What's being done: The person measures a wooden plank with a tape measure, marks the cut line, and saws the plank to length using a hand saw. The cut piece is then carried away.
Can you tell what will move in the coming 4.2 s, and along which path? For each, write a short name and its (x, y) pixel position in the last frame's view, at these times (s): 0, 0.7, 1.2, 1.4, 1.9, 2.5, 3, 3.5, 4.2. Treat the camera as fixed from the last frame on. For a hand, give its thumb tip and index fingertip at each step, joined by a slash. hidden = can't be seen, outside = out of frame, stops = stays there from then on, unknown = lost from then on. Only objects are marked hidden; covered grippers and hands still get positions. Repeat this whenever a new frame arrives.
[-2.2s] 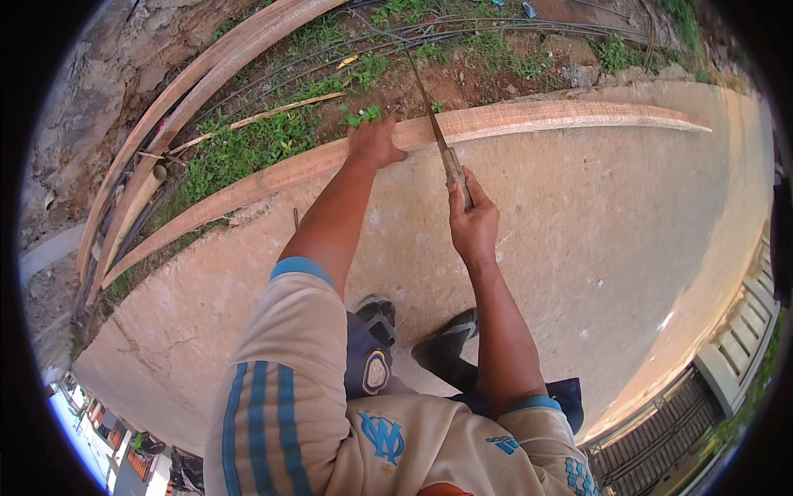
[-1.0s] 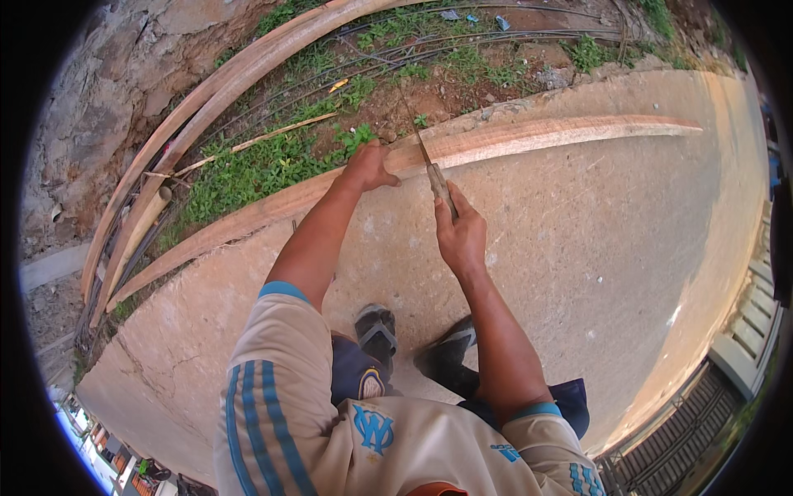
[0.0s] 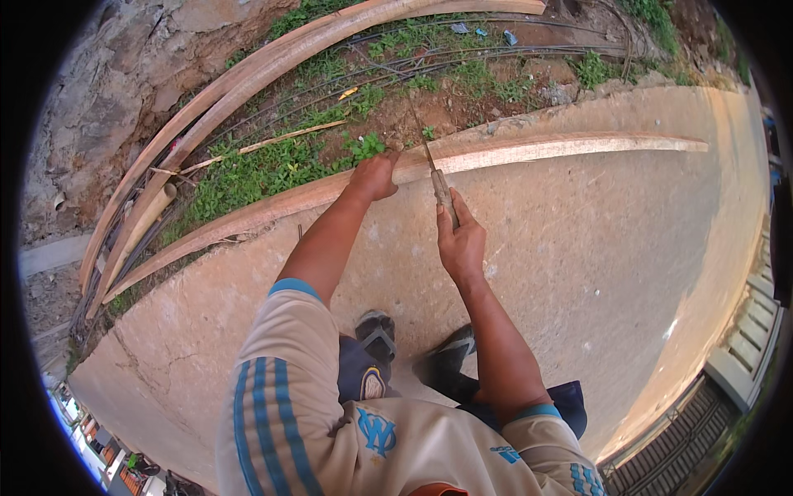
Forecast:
hand saw with wooden handle: (431, 162) (443, 200) (451, 213) (437, 165) (431, 147) (441, 182) (435, 192) (446, 200) (465, 198)
long wooden plank: (330, 188) (332, 188) (334, 186) (336, 183) (335, 183) (332, 182) (331, 177) (336, 179) (351, 182)
left hand: (392, 186)/(395, 156) (392, 183)/(394, 162) (390, 180)/(396, 155) (393, 179)/(399, 154) (392, 181)/(396, 165) (394, 176)/(394, 155) (402, 171)/(392, 144) (407, 176)/(398, 150) (425, 174)/(412, 156)
right hand: (442, 208)/(454, 190) (455, 249)/(468, 229) (471, 265)/(482, 243) (453, 219)/(464, 205) (445, 196)/(456, 183) (456, 232)/(467, 215) (442, 240)/(456, 215) (453, 251)/(468, 227) (474, 247)/(486, 225)

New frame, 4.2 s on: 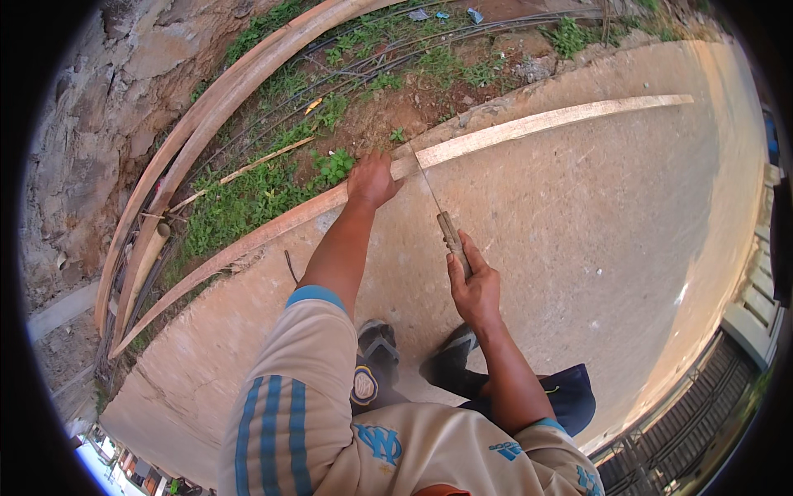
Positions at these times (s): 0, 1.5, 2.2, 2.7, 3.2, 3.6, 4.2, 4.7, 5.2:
hand saw with wooden handle: (439, 208) (447, 229) (455, 231) (455, 234) (457, 246) (440, 219) (453, 244) (448, 236) (440, 226)
right hand: (453, 259)/(464, 233) (462, 300)/(474, 272) (466, 286)/(477, 260) (469, 292)/(480, 266) (473, 304)/(482, 281) (455, 281)/(467, 257) (469, 297)/(477, 276) (462, 290)/(471, 268) (458, 283)/(467, 260)

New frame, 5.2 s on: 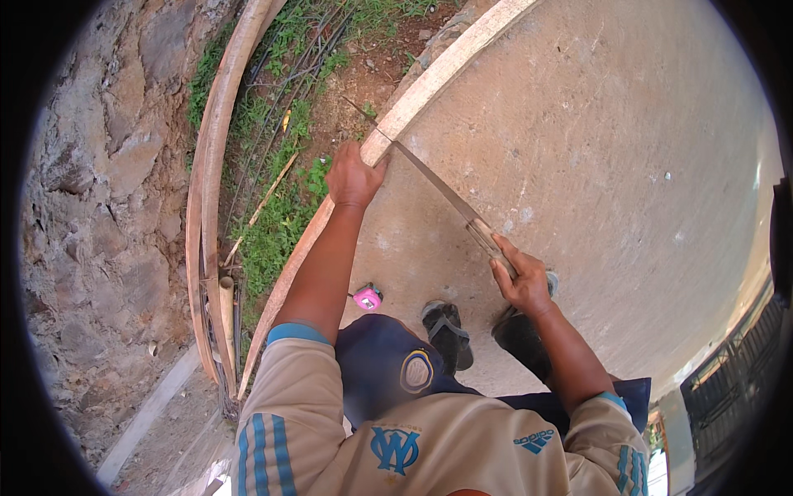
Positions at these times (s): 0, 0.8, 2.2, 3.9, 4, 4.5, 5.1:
hand saw with wooden handle: (449, 195) (441, 192) (442, 220) (430, 172) (420, 165) (419, 166) (457, 206)
long wooden plank: (321, 216) (325, 223) (312, 249) (314, 243) (314, 244) (310, 248) (308, 247)
left hand: (386, 160)/(357, 151) (387, 156)/(361, 147) (392, 170)/(377, 148) (392, 170)/(374, 148) stops
right hand: (490, 254)/(493, 225) (468, 251)/(474, 218) (479, 280)/(487, 246) (471, 234)/(480, 203) (458, 217)/(465, 187) (456, 223)/(465, 192) (490, 262)/(498, 233)

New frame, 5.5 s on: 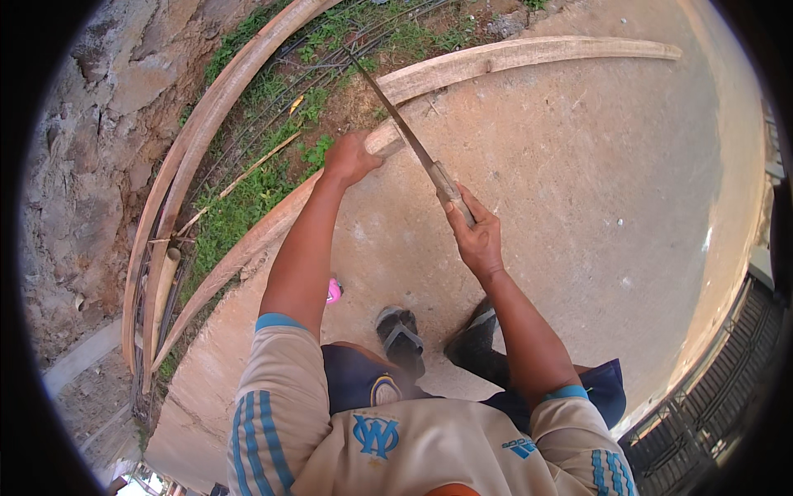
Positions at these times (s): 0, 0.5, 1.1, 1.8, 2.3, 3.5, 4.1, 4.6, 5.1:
hand saw with wooden handle: (419, 149) (475, 188) (379, 219) (288, 214) (261, 373) outside (553, 479) (669, 414) (606, 469)
long wooden plank: (302, 196) (236, 184) (158, 368) stops
pink and blue tape measure: (332, 291) (332, 291) (327, 285) (277, 237) (276, 382) hidden hidden hidden hidden
left hand: (381, 165)/(369, 140) (332, 185)/(319, 160) (344, 286)/(333, 268) (275, 210)/(297, 205) (259, 366)/(271, 361) outside (565, 465)/(566, 457) (670, 398)/(669, 385) (593, 462)/(598, 452)
right hand: (448, 208)/(456, 188) (533, 240)/(528, 224) (430, 249)/(424, 222) (341, 185)/(314, 126) (468, 98)/(459, 85) unknown

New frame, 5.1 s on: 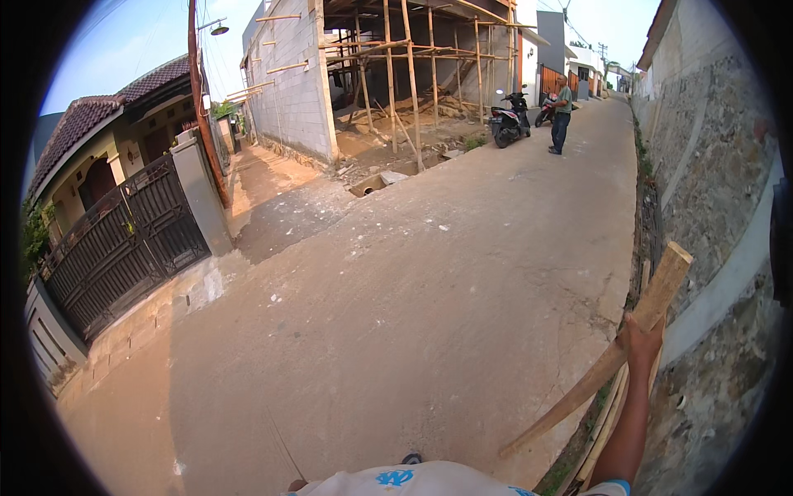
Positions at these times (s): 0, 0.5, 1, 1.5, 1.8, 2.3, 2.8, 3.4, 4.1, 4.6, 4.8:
hand saw with wooden handle: (289, 456) (364, 333) (367, 357) (405, 333) (442, 236) (447, 239) (472, 226) (493, 176) (514, 189) (510, 170) (509, 160)
short wooden plank piece: (616, 357) (633, 321) (626, 256) (603, 254) (591, 255) (604, 226) (593, 144) (582, 119) (580, 119) stops
pink and blue tape measure: hidden hidden (388, 379) (423, 340) (457, 251) (468, 255) (494, 242) (504, 186) hidden hidden hidden
left hand: (314, 482)/(310, 482) (379, 353)/(375, 357) (390, 369)/(385, 370) (423, 339)/(416, 338) (456, 243)/(455, 247) (466, 250)/(463, 253) (490, 236)/(486, 239) (502, 181)/(500, 184) (531, 195)/(527, 200) (522, 175)/(518, 177) (517, 163)/(513, 166)
right hand: (630, 317)/(652, 310) (620, 361)/(639, 354) (616, 302)/(623, 298) (594, 296)/(605, 301) (578, 296)/(586, 301) (590, 252)/(597, 257) (598, 174)/(602, 177) (592, 139)/(596, 139) (584, 137)/(585, 139) stops

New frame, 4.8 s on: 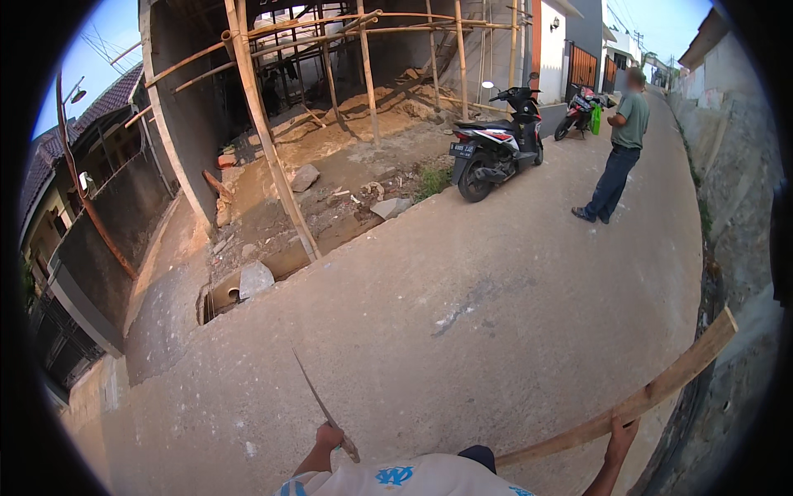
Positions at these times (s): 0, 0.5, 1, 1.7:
hand saw with wooden handle: (325, 412) (322, 395) (319, 376) (320, 270)
short wooden plank piece: (629, 408) (598, 310) (556, 281) (494, 176)
left hand: (340, 431)/(335, 429) (357, 385)/(349, 385) (365, 363)/(357, 367) (334, 279)/(330, 281)
right hand: (618, 416)/(631, 405) (583, 334)/(592, 324) (544, 310)/(549, 304) (481, 193)/(489, 188)

